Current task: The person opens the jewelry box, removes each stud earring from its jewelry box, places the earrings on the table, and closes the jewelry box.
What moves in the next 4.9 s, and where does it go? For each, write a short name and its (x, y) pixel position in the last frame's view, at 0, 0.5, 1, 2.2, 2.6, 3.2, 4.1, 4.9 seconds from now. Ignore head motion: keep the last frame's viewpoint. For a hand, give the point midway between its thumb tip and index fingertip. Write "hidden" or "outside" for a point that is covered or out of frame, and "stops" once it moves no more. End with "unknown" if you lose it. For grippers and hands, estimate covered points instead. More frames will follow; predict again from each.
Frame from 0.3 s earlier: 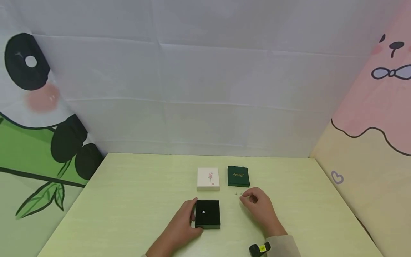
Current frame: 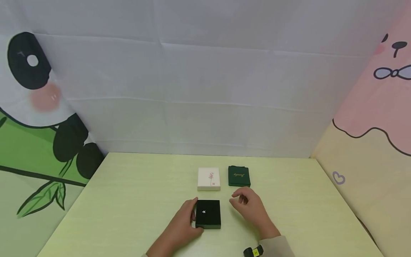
small silver star stud earring: (204, 212) (204, 212) (204, 212) (204, 212) (204, 212) (205, 214) (206, 215) (215, 208)
right hand: (226, 198) (211, 200) (204, 202) (198, 210) (198, 212) (200, 213) (201, 214) (210, 206)

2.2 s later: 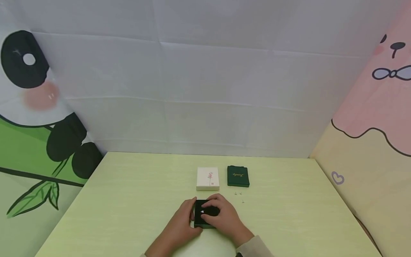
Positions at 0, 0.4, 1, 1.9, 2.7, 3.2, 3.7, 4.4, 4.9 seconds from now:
small silver star stud earring: (202, 211) (202, 213) (203, 214) (204, 215) (213, 208) (229, 197) (236, 197) stops
right hand: (196, 211) (196, 212) (198, 214) (199, 214) (208, 206) (224, 197) (231, 196) stops

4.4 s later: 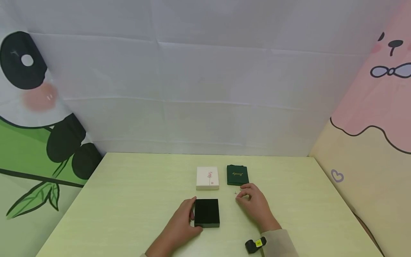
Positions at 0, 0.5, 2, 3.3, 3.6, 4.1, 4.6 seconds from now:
right hand: (231, 197) (230, 199) (236, 186) (230, 171) (225, 172) (226, 173) (229, 170)

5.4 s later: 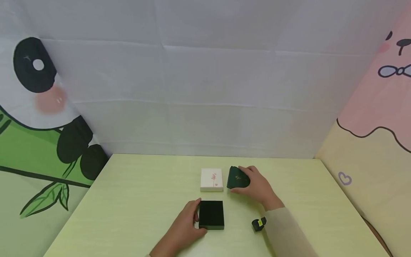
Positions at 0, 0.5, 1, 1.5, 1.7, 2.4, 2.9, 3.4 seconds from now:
dark green box lid with gold lettering: (239, 178) (230, 191) (222, 201) (221, 204) (220, 206) (215, 210) stops
right hand: (229, 178) (220, 190) (211, 199) (210, 202) (209, 204) (205, 208) stops

